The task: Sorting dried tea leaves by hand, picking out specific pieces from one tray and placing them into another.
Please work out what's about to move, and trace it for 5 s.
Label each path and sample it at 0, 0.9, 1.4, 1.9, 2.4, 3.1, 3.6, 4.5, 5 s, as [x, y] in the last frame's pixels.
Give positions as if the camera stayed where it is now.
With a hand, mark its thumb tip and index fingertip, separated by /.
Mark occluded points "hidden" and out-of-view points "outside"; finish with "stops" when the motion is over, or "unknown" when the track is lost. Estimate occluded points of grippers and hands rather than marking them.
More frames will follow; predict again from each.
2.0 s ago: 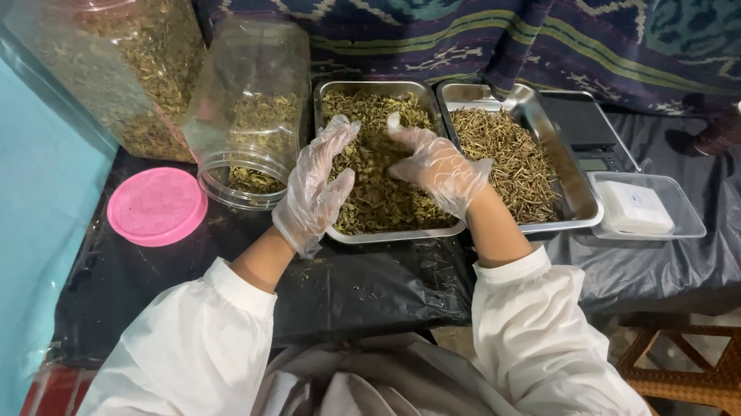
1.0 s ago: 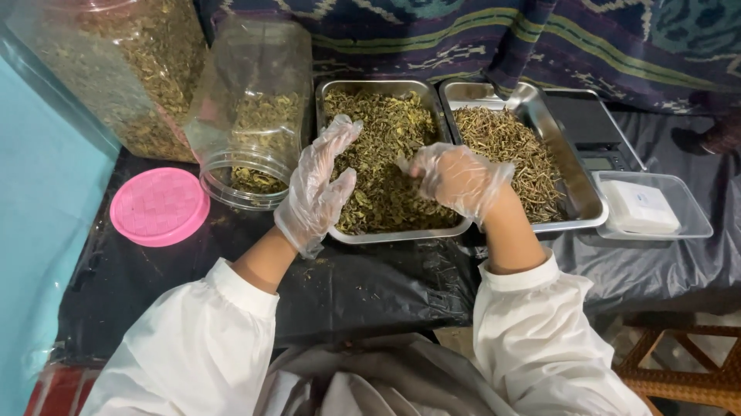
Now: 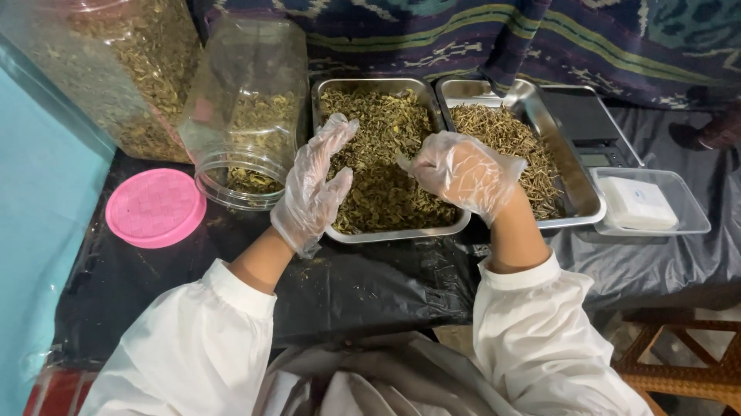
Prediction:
dark tea stem: hidden hidden hidden hidden hidden hidden hidden [404, 158] [422, 150]
right hand: [422, 164]/[435, 185] [417, 159]/[414, 160] [459, 160]/[456, 155] [480, 131]/[477, 125] [382, 200]/[365, 162] [386, 155]/[383, 138] [373, 186]/[372, 177] [391, 157]/[388, 155] [408, 156]/[407, 159]

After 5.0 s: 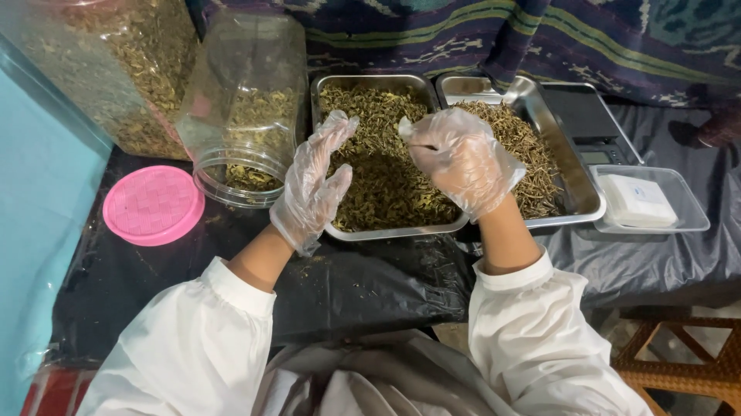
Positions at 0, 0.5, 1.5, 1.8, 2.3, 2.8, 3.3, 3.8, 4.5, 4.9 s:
dark tea stem: [424, 147] [426, 146] [410, 152] [409, 154] [408, 153] [405, 157] stops
pinch of dried tea leaves: hidden hidden hidden [350, 184] [359, 178] [213, 209] hidden hidden hidden hidden
left hand: [355, 167]/[344, 125] [363, 173]/[363, 136] [367, 211]/[360, 196] [372, 183]/[373, 176] [357, 182]/[362, 163] [202, 189]/[210, 180] [234, 150]/[240, 147] [271, 216]/[266, 202] [263, 201]/[246, 216] [255, 198]/[246, 191]
right hand: [410, 154]/[409, 156] [414, 153]/[413, 160] [402, 153]/[397, 149] [400, 157]/[399, 153] [398, 157]/[399, 154] [398, 161]/[401, 159] [398, 159]/[400, 155] [397, 160]/[401, 156] [400, 163]/[401, 157] [404, 156]/[403, 155]

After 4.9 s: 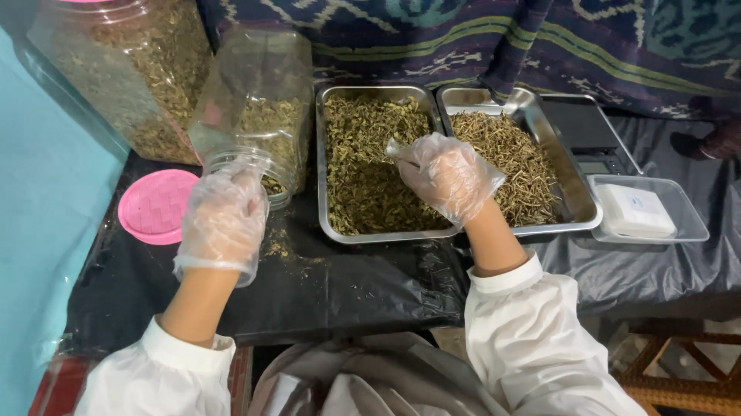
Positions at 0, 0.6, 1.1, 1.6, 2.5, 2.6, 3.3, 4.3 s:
handful of dried tea leaves: hidden hidden hidden [360, 163] [359, 161] [357, 161] [352, 160] [345, 162]
left hand: [259, 198]/[251, 191] [339, 177]/[337, 153] [362, 175]/[358, 155] [360, 144]/[356, 144] [334, 135]/[355, 134] [328, 134]/[356, 134] [326, 129]/[358, 126] [326, 133]/[353, 131]
right hand: [404, 160]/[403, 160] [480, 134]/[486, 141] [467, 135]/[478, 148] [405, 150]/[414, 163] [375, 164]/[368, 141] [380, 165]/[373, 143] [399, 178]/[390, 147] [416, 144]/[416, 145]

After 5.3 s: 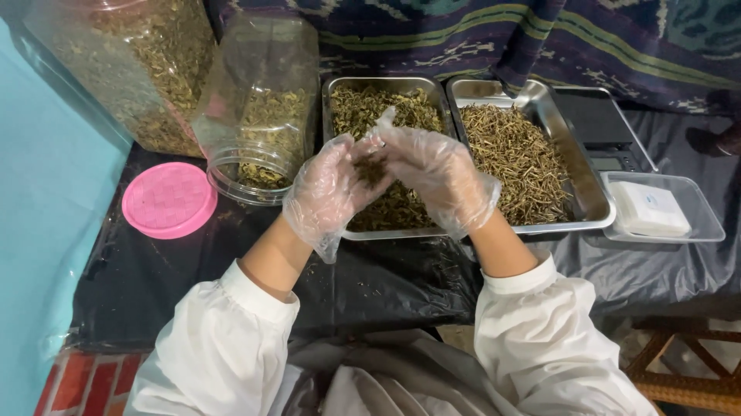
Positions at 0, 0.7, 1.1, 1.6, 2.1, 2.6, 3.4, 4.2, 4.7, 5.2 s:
handful of dried tea leaves: [369, 171] [359, 163] [355, 163] [349, 159] [369, 173] [358, 183] hidden hidden hidden hidden
left hand: [348, 141]/[359, 142] [337, 130]/[363, 131] [337, 134]/[358, 134] [332, 130]/[357, 128] [360, 139]/[371, 146] [359, 168]/[365, 150] [273, 132]/[273, 129] [281, 175]/[276, 181] [276, 146]/[276, 150] [280, 150]/[273, 157]
right hand: [390, 167]/[374, 139] [411, 139]/[409, 128] [387, 167]/[381, 160] [394, 157]/[399, 151] [405, 159]/[397, 153] [399, 151]/[390, 135] [398, 155]/[396, 148] [392, 162]/[394, 156] [398, 163]/[390, 158] [390, 165]/[399, 162]

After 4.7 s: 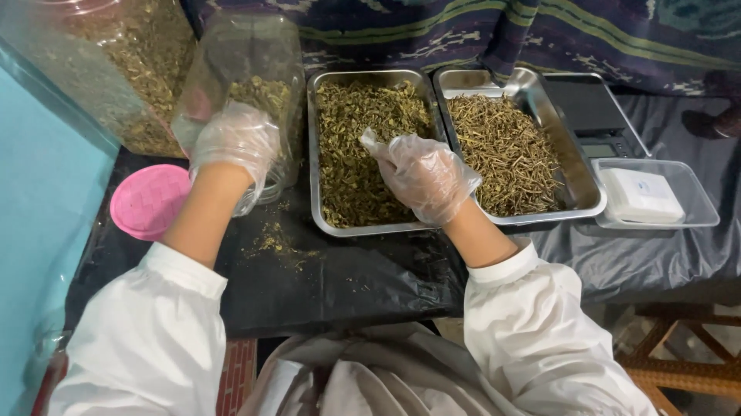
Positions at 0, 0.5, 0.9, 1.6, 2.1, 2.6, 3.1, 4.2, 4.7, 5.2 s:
left hand: [261, 144]/[262, 148] [265, 148]/[259, 154] [281, 149]/[276, 154] [262, 193]/[264, 175] [270, 116]/[309, 86] [323, 128]/[355, 121] [319, 128]/[345, 130] [323, 134]/[354, 128] [311, 130]/[335, 119] [312, 130]/[342, 122]
right hand: [381, 156]/[373, 152] [374, 158]/[383, 155] [372, 158]/[386, 158] [369, 162]/[348, 143] [383, 144]/[368, 139] [397, 129]/[384, 119] [379, 146]/[371, 144] [376, 143]/[374, 140] [387, 155]/[383, 149] [400, 136]/[394, 129]

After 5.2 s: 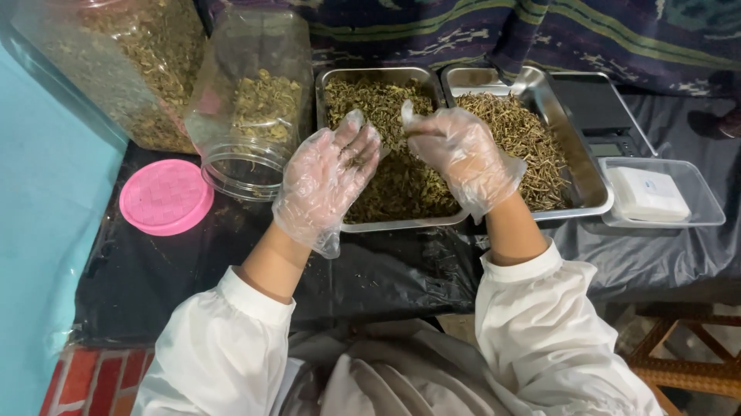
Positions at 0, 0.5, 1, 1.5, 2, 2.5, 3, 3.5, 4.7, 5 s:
small clump of tea leaves and stems: [352, 161] [360, 165] [347, 157] [347, 157] [364, 164] [342, 154] [342, 156] [342, 155] [353, 161] [366, 170]
left hand: [326, 129]/[356, 121] [335, 136]/[361, 132] [321, 130]/[349, 120] [321, 128]/[350, 119] [331, 134]/[363, 125] [315, 126]/[343, 115] [315, 126]/[344, 118] [316, 126]/[344, 118] [326, 131]/[356, 122] [333, 135]/[369, 130]
right hand: [414, 136]/[407, 129] [414, 139]/[401, 144] [410, 172]/[403, 161] [406, 157]/[406, 159] [380, 145]/[373, 138] [428, 184]/[418, 180] [393, 154]/[394, 132] [417, 131]/[412, 118] [394, 144]/[394, 132] [385, 151]/[378, 131]

